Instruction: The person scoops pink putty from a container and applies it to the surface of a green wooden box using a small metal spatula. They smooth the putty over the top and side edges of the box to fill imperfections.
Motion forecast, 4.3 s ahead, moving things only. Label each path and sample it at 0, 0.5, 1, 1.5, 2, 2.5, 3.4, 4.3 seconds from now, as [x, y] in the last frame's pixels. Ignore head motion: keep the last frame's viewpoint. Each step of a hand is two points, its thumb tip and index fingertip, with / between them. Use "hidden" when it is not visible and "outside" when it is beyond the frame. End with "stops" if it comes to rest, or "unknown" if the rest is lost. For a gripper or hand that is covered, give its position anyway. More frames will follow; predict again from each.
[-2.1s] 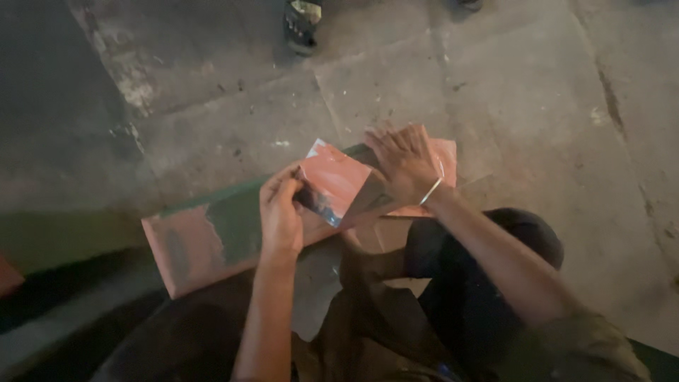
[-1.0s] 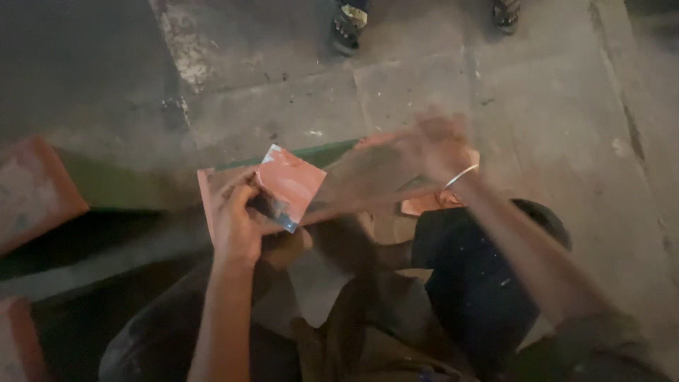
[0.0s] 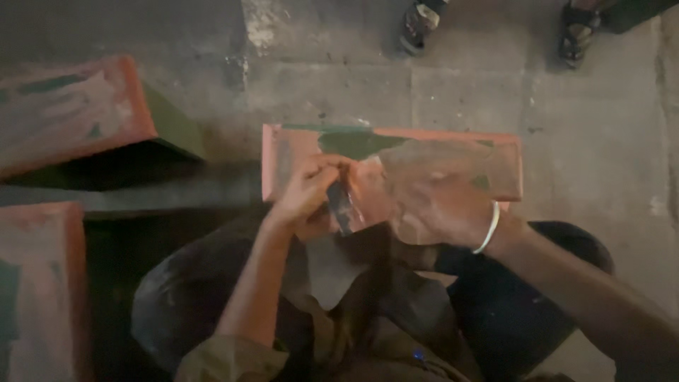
small metal putty spatula: [359, 196] [332, 159] [299, 149] [255, 112] [319, 176] [272, 155] [300, 159] [457, 230]
left hand: [335, 172]/[350, 169] [297, 156]/[306, 146] [264, 153]/[271, 139] [220, 123]/[229, 101] [284, 158]/[301, 138] [228, 154]/[247, 127] [258, 160]/[274, 134] [436, 206]/[459, 198]
right hand: [406, 214]/[382, 182] [402, 175]/[401, 137] [403, 161]/[418, 126] [270, 168]/[299, 110] [374, 145]/[329, 125] [292, 159]/[280, 136] [488, 160]/[479, 136] [527, 243]/[524, 202]

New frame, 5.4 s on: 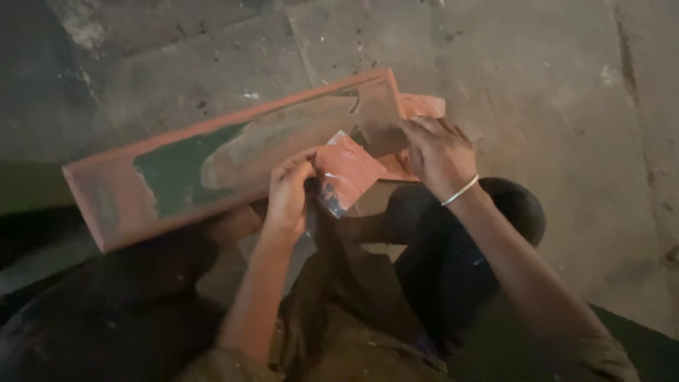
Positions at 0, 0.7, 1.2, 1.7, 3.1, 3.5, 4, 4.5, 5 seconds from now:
small metal putty spatula: [346, 173] [345, 176] [354, 196] [353, 188] [277, 225] [107, 216] [2, 221] outside outside
left hand: [312, 168]/[326, 152] [312, 172]/[327, 155] [323, 182]/[340, 170] [325, 181]/[341, 172] [233, 213]/[249, 194] [53, 237]/[57, 209] outside outside outside
right hand: [414, 140]/[403, 121] [418, 139]/[393, 123] [408, 164]/[378, 138] [400, 130]/[390, 114] [301, 213]/[255, 211] [200, 205]/[151, 206] [159, 219]/[98, 213] [174, 199]/[118, 202] [168, 200]/[105, 188]

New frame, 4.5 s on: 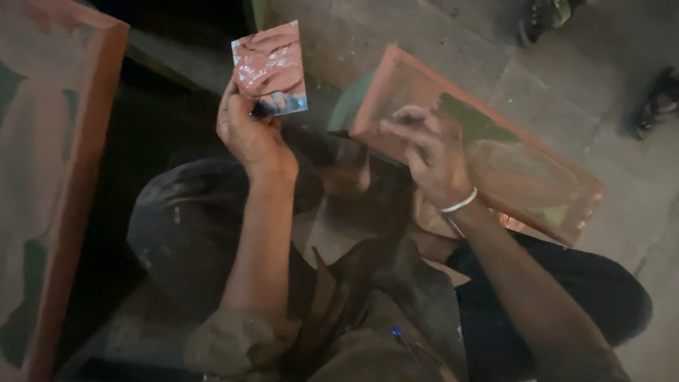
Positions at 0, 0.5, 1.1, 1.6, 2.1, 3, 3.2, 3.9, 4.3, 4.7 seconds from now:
small metal putty spatula: [269, 70] [277, 77] [282, 82] [281, 84] [334, 115] [322, 101] [327, 99] [324, 98] [381, 172] [434, 214]
left hand: [240, 93]/[241, 66] [251, 94]/[254, 72] [253, 99]/[256, 72] [254, 98]/[257, 77] [294, 110]/[311, 89] [285, 101]/[296, 76] [287, 100]/[298, 74] [285, 96]/[296, 75] [351, 145]/[373, 132] [415, 181]/[440, 183]
right hand: [408, 148]/[381, 123] [403, 146]/[380, 107] [413, 137]/[381, 105] [407, 119]/[384, 90] [399, 132]/[367, 100] [409, 108]/[394, 67] [416, 104]/[395, 70] [410, 99]/[393, 57] [433, 161]/[411, 134] [495, 209]/[493, 168]

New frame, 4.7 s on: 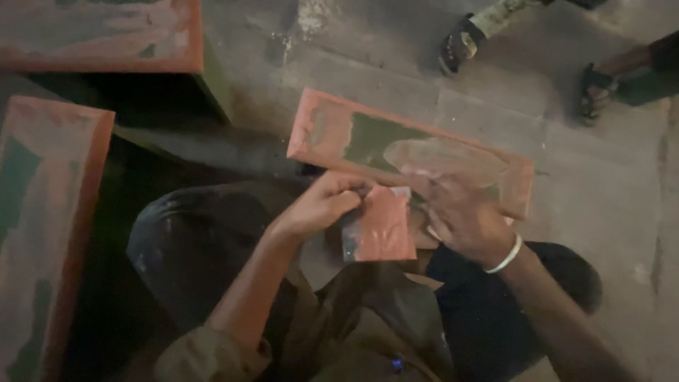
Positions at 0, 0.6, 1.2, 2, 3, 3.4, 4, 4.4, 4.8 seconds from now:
small metal putty spatula: [380, 225] [410, 237] [415, 211] [475, 207] [508, 221] [584, 188] [482, 226] [458, 229] [462, 233]
narrow green box coated with pink putty: [411, 154] [411, 154] [411, 154] [411, 154] [411, 154] [411, 154] [411, 154] [391, 174] [437, 167]
left hand: [357, 200]/[379, 198] [390, 202]/[409, 208] [389, 188]/[409, 190] [463, 172]/[499, 170] [489, 174]/[528, 170] [544, 164]/[560, 139] [427, 240]/[427, 247] [420, 243]/[424, 241] [385, 197]/[403, 196]
right hand: [425, 210]/[406, 175] [416, 251]/[402, 211] [441, 290]/[411, 259] [531, 254]/[518, 217] [552, 221]/[590, 171] [574, 223]/[571, 187] [493, 239]/[494, 237] [450, 248]/[463, 234] [466, 252]/[467, 252]

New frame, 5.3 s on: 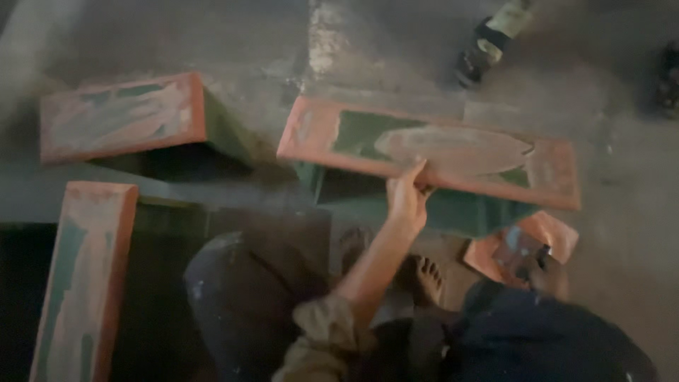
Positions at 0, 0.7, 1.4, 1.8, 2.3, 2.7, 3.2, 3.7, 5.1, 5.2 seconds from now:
small metal putty spatula: [520, 249] [529, 239] [540, 233] outside outside outside outside outside outside outside
narrow green box coated with pink putty: [430, 152] [206, 6] hidden hidden hidden hidden hidden hidden hidden hidden
left hand: [419, 162]/[419, 158] [178, 1]/[200, 0] [328, 41]/[328, 42] [575, 129]/[600, 110] outside outside outside outside outside outside
right hand: [528, 259]/[525, 269] [537, 230]/[536, 227] [555, 236]/[549, 241] outside outside outside outside outside outside outside

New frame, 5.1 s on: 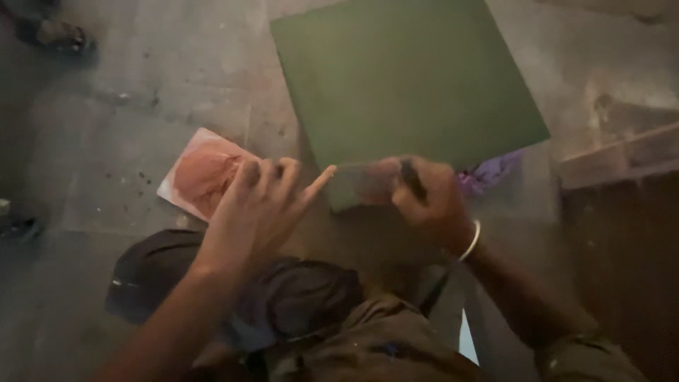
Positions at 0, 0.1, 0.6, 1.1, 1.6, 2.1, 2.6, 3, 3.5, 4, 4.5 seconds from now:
small metal putty spatula: [377, 183] [394, 171] [399, 175] [507, 112] [559, 124] [506, 189] [482, 194] [484, 137] [412, 130] [379, 180] [392, 170]
large plain green box: [408, 90] [408, 90] [408, 90] [408, 90] [422, 86] [381, 97] [354, 114] [356, 104] [373, 113] stops
purple rag: [490, 173] [490, 173] [490, 173] [490, 173] [490, 173] [490, 173] [490, 173] [490, 173] [490, 173] [522, 174] [539, 260]
left hand: [291, 201]/[336, 160] [297, 200]/[341, 164] [328, 205]/[354, 171] [351, 181]/[341, 170] [330, 185]/[353, 196] [264, 171]/[291, 168] [237, 151]/[247, 149] [252, 119]/[243, 100] [423, 181]/[429, 183] [385, 203]/[389, 203] [395, 198]/[395, 183]
right hand: [404, 182]/[391, 169] [411, 172]/[405, 166] [409, 168]/[412, 168] [527, 106]/[526, 124] [586, 122]/[586, 119] [522, 194]/[524, 186] [501, 198]/[483, 180] [510, 143]/[502, 131] [463, 139]/[447, 134] [458, 218]/[468, 205] [545, 238]/[550, 239]

